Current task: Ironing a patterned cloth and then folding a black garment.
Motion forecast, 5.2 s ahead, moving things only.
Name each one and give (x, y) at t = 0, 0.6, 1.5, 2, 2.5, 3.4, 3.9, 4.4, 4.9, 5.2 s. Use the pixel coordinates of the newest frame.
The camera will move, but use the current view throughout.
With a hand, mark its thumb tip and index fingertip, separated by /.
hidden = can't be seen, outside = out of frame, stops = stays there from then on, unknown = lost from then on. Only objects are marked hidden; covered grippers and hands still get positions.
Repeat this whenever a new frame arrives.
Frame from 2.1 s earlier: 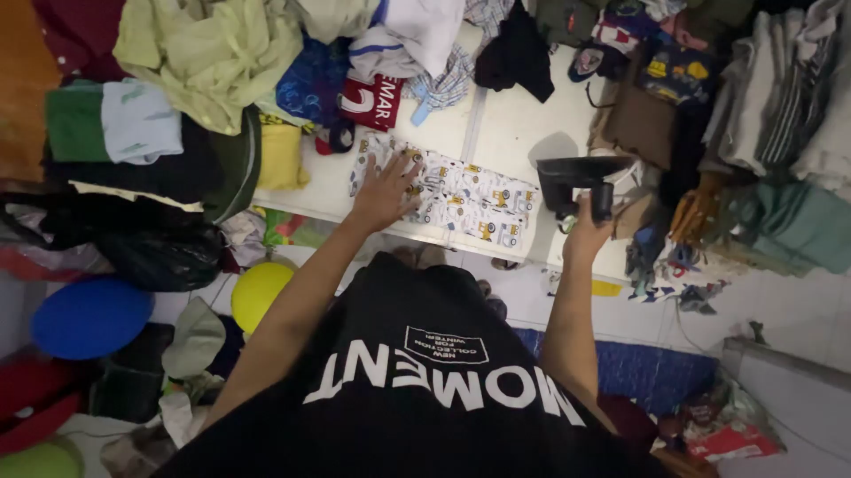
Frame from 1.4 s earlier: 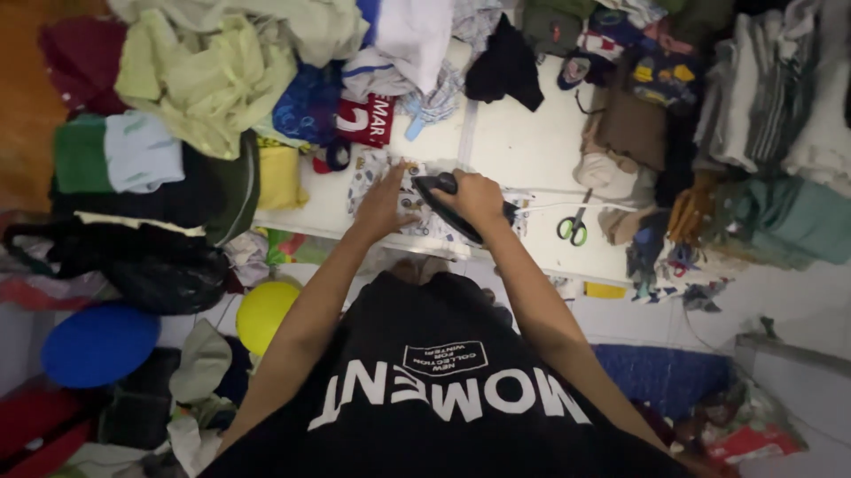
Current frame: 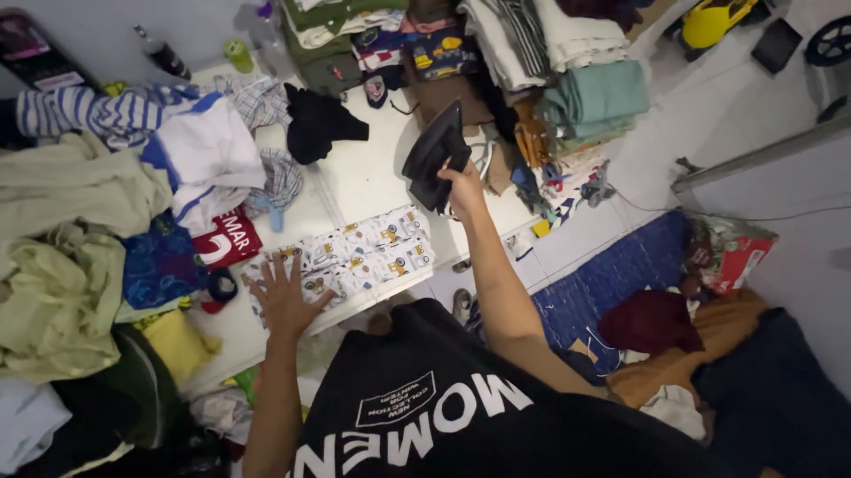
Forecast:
black clothes iron: (436, 158) (431, 142) (439, 176) (444, 174) (435, 184) stops
white patterned cloth: (346, 263) (343, 261) (337, 263) (335, 262) (331, 264) (332, 252) (305, 274) (304, 277) (308, 269) (305, 267)
left hand: (335, 292)/(296, 251) (332, 291)/(295, 252) (330, 291)/(294, 253) (315, 282)/(296, 258) (330, 269)/(306, 244) (379, 272)/(343, 236) (395, 289)/(376, 268) (382, 299)/(359, 289) (383, 308)/(357, 291) (350, 296)/(336, 276)
right hand: (440, 170)/(446, 159) (431, 166)/(437, 150) (441, 206)/(444, 191) (451, 199)/(457, 186) (396, 226)/(419, 223) (387, 204)/(398, 195) (323, 232)/(331, 238) (295, 258)/(304, 252) (290, 284)/(285, 251) (325, 260)/(308, 241)

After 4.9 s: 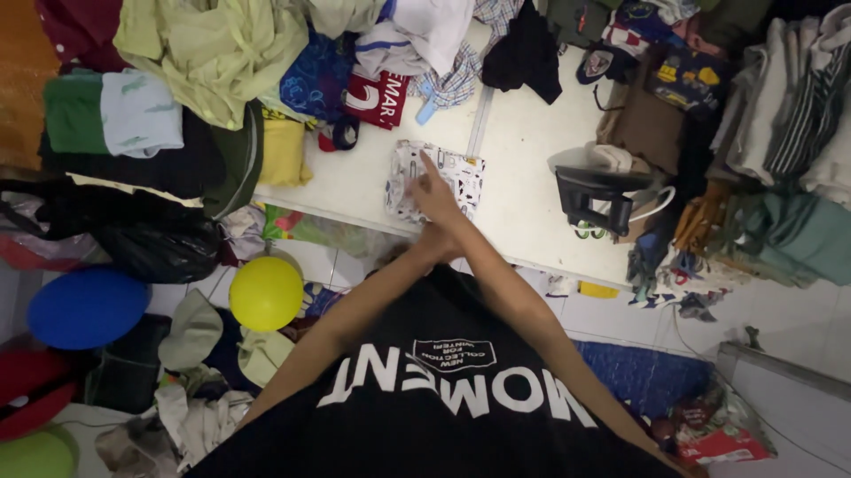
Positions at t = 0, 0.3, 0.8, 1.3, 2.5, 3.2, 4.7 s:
black clothes iron: (596, 198) (596, 198) (596, 198) (596, 198) (596, 198) (596, 198) (505, 196)
white patterned cloth: (433, 183) (435, 180) (444, 187) (474, 181) (488, 189) (482, 203) (496, 203)
left hand: (468, 262)/(456, 231) (450, 231)/(450, 206) (438, 201)/(435, 168) (469, 209)/(482, 177) (443, 213)/(444, 197) (469, 213)/(465, 195) (481, 223)/(476, 185)
right hand: (410, 184)/(424, 155) (453, 187)/(454, 161) (460, 198)/(482, 174) (474, 194)/(497, 178) (444, 215)/(463, 182) (515, 238)/(518, 228) (488, 171)/(513, 170)

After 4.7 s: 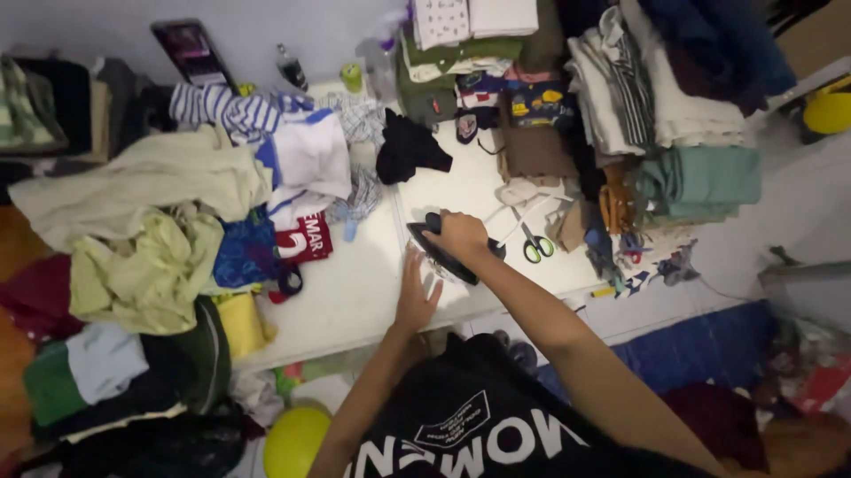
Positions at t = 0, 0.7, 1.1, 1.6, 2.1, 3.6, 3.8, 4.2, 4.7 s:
black clothes iron: (448, 248) (458, 255) (466, 272) (460, 265) (455, 249) (473, 276) stops
left hand: (441, 280)/(420, 251) (449, 292)/(433, 261) (444, 290)/(432, 260) (442, 289)/(431, 259) (444, 288)/(433, 259) (451, 297)/(434, 258) (459, 304)/(433, 258) (454, 302)/(434, 261) (449, 301)/(432, 263)
right hand: (423, 236)/(444, 224) (428, 240)/(448, 231) (439, 260)/(459, 252) (437, 249)/(457, 239) (434, 229)/(456, 219) (455, 260)/(479, 253) stops

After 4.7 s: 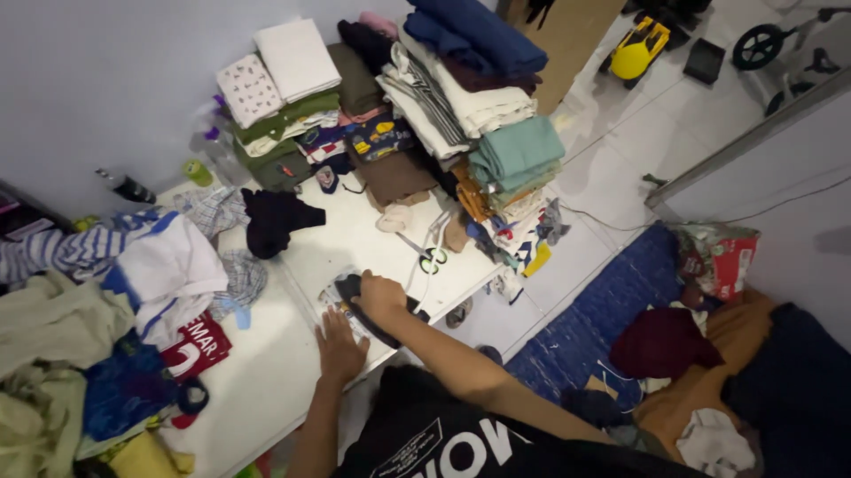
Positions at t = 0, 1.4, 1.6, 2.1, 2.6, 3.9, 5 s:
black clothes iron: (374, 308) (380, 300) (381, 296) (381, 296) (385, 296) (395, 265) (425, 234)
white patterned cloth: (339, 303) (339, 303) (339, 303) (339, 303) (339, 303) (354, 300) (350, 289)
left hand: (369, 335)/(338, 307) (383, 332)/(337, 308) (383, 332)/(339, 308) (386, 331)/(341, 309) (386, 329)/(341, 308) (396, 321)/(358, 296) (357, 312)/(357, 281)
right hand: (351, 301)/(369, 283) (358, 307)/(368, 285) (359, 305)/(370, 284) (363, 305)/(373, 283) (364, 304)/(374, 284) (380, 246)/(387, 232) (420, 212)/(423, 202)

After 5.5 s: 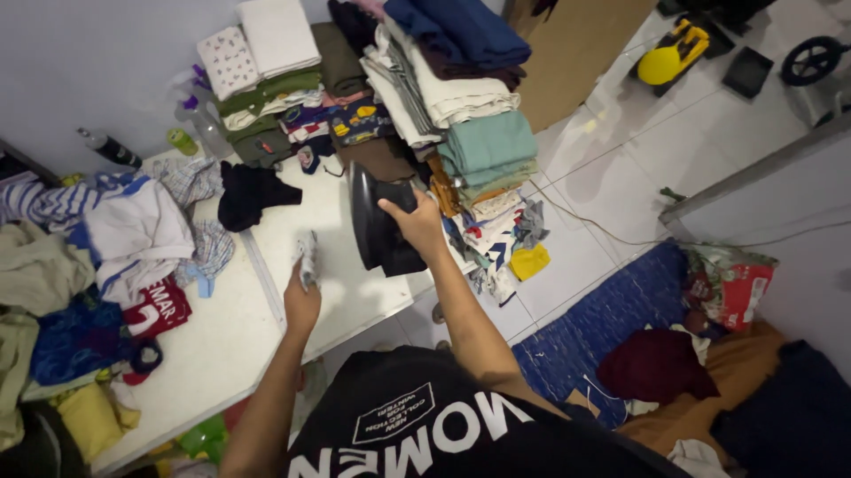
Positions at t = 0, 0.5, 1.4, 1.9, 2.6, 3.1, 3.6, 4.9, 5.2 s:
black clothes iron: (386, 222) (380, 226) (333, 267) (322, 266) (325, 271) (328, 266) (331, 269) stops
white patterned cloth: (308, 259) (323, 269) (302, 268) stops
left hand: (312, 284)/(301, 258) (329, 285)/(335, 291) (333, 294)/(309, 275) (331, 306)/(314, 281) (335, 309)/(317, 286) (348, 306)/(315, 280) (353, 322)/(310, 284) stops
right hand: (381, 201)/(388, 191) (375, 206)/(387, 202) (308, 251)/(333, 242) (298, 248)/(318, 230) (299, 258)/(317, 241) (299, 251)/(317, 240) (297, 263)/(317, 245) (303, 265)/(325, 242) (304, 264)/(325, 242)

